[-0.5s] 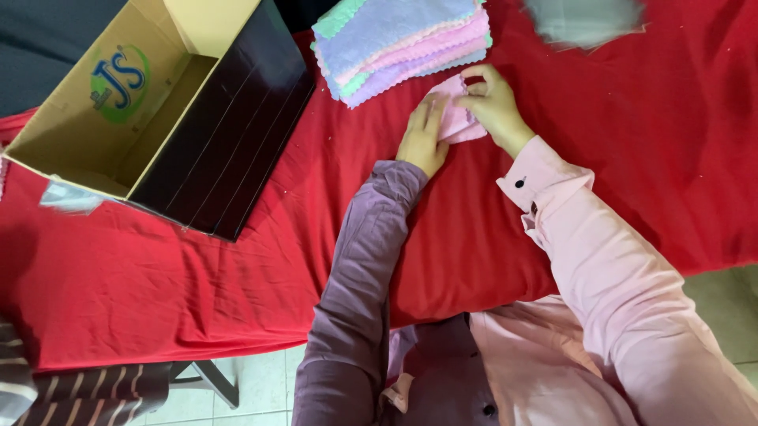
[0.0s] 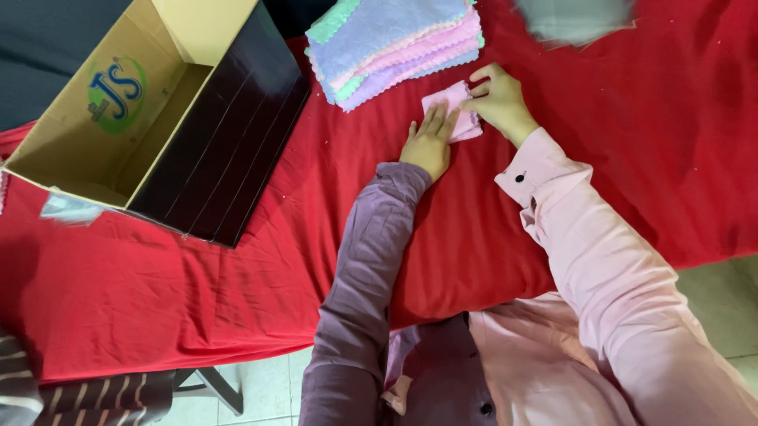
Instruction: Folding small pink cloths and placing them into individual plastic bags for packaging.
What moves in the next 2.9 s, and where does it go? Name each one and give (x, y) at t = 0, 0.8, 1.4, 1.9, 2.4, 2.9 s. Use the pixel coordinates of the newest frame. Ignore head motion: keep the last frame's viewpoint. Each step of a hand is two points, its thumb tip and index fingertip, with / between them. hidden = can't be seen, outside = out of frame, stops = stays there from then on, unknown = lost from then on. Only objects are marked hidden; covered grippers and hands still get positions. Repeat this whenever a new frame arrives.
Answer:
small pink cloth: (452, 111) (455, 106) (451, 113) (442, 96) (433, 123) (435, 124)
left hand: (438, 145)/(455, 109) (448, 146)/(454, 113) (438, 136)/(428, 123) (429, 111)/(421, 108) (423, 128)/(408, 113) (409, 117)/(407, 109)
right hand: (462, 107)/(471, 81) (419, 107)/(429, 84) (445, 112)/(466, 65) (436, 110)/(425, 87) (450, 102)/(459, 78) (450, 109)/(452, 94)

